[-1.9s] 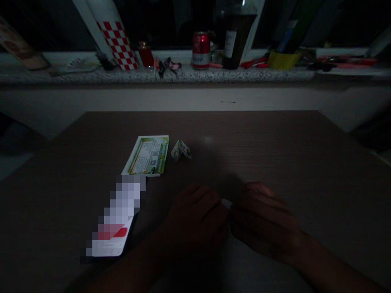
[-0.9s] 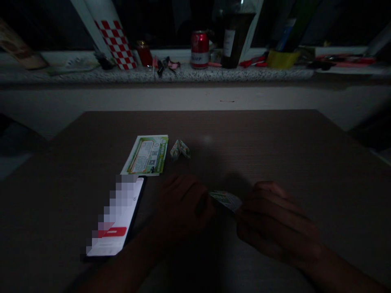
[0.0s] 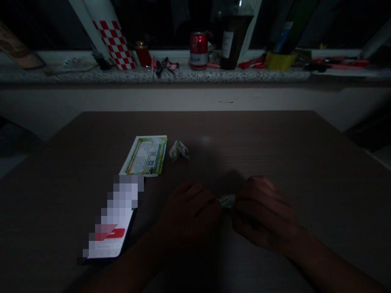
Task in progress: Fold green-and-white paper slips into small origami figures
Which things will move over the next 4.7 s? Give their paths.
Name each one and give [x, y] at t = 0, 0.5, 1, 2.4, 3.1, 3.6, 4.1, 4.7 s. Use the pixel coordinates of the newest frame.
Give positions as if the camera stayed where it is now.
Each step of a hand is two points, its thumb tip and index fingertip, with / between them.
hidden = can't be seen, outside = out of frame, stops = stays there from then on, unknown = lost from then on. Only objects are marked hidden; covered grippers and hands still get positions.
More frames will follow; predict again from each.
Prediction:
green-and-white folded paper slip: [227, 201] [225, 201] [223, 195] [216, 204] [223, 205] [222, 205] [222, 196] [217, 190]
left hand: [216, 208]/[217, 213] [218, 217]/[220, 223] [214, 211]/[214, 217] [217, 211]/[214, 195] [220, 220]/[221, 225] [220, 223]/[221, 230] [219, 218]/[223, 221] [213, 202]/[208, 180]
right hand: [235, 211]/[235, 213] [237, 203]/[240, 208] [245, 198]/[245, 202] [234, 206]/[234, 208] [229, 218]/[231, 221] [243, 195]/[243, 197] [231, 210]/[228, 213] [231, 204]/[229, 208]

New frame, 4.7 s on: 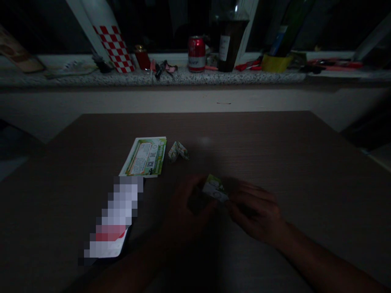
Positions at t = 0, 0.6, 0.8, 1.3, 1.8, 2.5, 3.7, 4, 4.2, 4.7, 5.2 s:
green-and-white folded paper slip: [215, 190] [214, 193] [211, 194] [214, 196] [218, 200] [220, 203] [221, 205] [220, 205] [219, 205] [218, 203] [217, 201]
left hand: [212, 201]/[206, 180] [206, 198]/[204, 186] [210, 202]/[210, 194] [215, 205]/[217, 205] [208, 197]/[209, 198] [214, 208]/[217, 208] [219, 226]/[222, 222] [215, 226]/[218, 227] [211, 225]/[216, 223] [215, 220]/[215, 221] [212, 208]/[211, 213]
right hand: [229, 203]/[227, 207] [230, 199]/[226, 197] [226, 204]/[222, 200] [226, 210]/[221, 209] [228, 213]/[228, 216] [232, 207]/[230, 208] [229, 197]/[225, 200] [231, 200]/[228, 202] [228, 206]/[223, 204] stops

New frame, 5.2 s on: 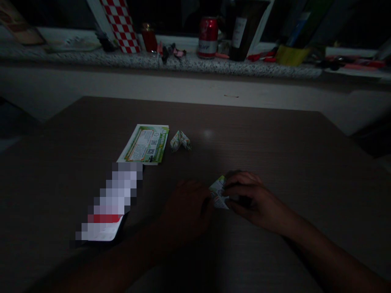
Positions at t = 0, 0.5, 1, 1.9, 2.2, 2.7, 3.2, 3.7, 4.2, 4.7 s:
left hand: [212, 201]/[210, 205] [212, 198]/[208, 204] [212, 198]/[207, 203] [212, 198]/[206, 203] [215, 200]/[208, 202] [215, 203]/[202, 204] [199, 203]/[197, 203] [212, 207]/[213, 205] [217, 202]/[216, 205] [224, 208]/[220, 211]
right hand: [229, 203]/[222, 197] [226, 204]/[222, 198] [228, 206]/[222, 198] [229, 206]/[213, 195] [228, 206]/[212, 196] [228, 206]/[212, 196] [230, 209]/[212, 197] [227, 207]/[218, 203] [234, 202]/[229, 203] [232, 208]/[228, 210]

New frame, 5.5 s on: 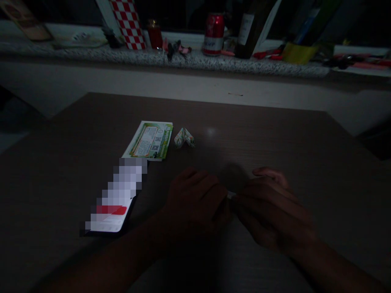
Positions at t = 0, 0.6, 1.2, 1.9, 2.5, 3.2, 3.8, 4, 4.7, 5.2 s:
green-and-white folded paper slip: [231, 195] [232, 189] [239, 172] [219, 173] [217, 182] [236, 171] [226, 191] [220, 191] [218, 192] [217, 192]
left hand: [224, 195]/[220, 200] [206, 178]/[203, 181] [219, 193]/[214, 195] [221, 187]/[221, 180] [219, 193]/[219, 184] [200, 173]/[202, 169] [210, 182]/[210, 162] [212, 193]/[222, 175] [216, 201]/[220, 193] [208, 199]/[209, 201]
right hand: [237, 205]/[237, 207] [252, 200]/[253, 204] [249, 196]/[250, 191] [237, 192]/[237, 191] [230, 194]/[234, 198] [244, 186]/[249, 189] [238, 183]/[230, 181] [233, 184]/[222, 176] [229, 204]/[221, 198] [230, 198]/[221, 198]

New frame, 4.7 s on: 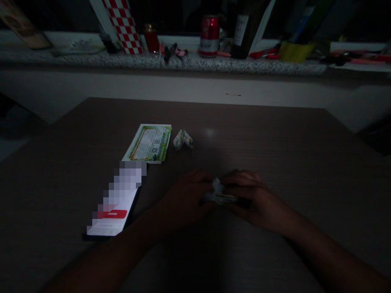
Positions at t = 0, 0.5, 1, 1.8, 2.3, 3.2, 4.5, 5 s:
left hand: [216, 202]/[220, 194] [208, 200]/[209, 203] [209, 193]/[208, 194] [210, 192]/[206, 191] [210, 191]/[205, 192] [208, 194]/[198, 194] [217, 191]/[216, 194] [219, 189]/[217, 188]
right hand: [229, 205]/[221, 199] [229, 199]/[221, 199] [229, 195]/[224, 194] [226, 194]/[223, 192] [224, 195]/[227, 196] [230, 195]/[235, 198] [229, 189]/[229, 187] [235, 193]/[234, 192]

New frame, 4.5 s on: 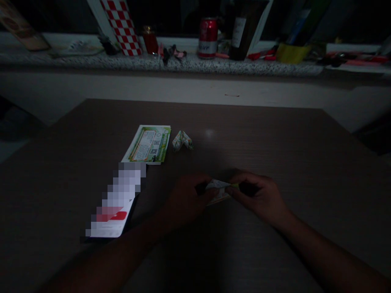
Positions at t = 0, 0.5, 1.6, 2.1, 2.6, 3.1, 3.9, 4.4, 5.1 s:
green-and-white folded paper slip: [218, 190] [223, 188] [221, 188] [218, 189] [219, 192] [219, 196] [216, 195] [220, 192] [234, 184]
left hand: [216, 191]/[216, 194] [218, 189]/[216, 189] [223, 195]/[221, 184] [220, 190]/[217, 190] [221, 192]/[220, 192] [224, 196]/[220, 197] [222, 196]/[220, 192] [224, 195]/[224, 189] [210, 181]/[210, 176]
right hand: [228, 189]/[228, 187] [234, 193]/[233, 192] [238, 194]/[240, 194] [237, 191]/[236, 186] [235, 193]/[233, 188] [237, 194]/[238, 204] [237, 196]/[236, 201] [234, 193]/[234, 201] [236, 187]/[232, 187]

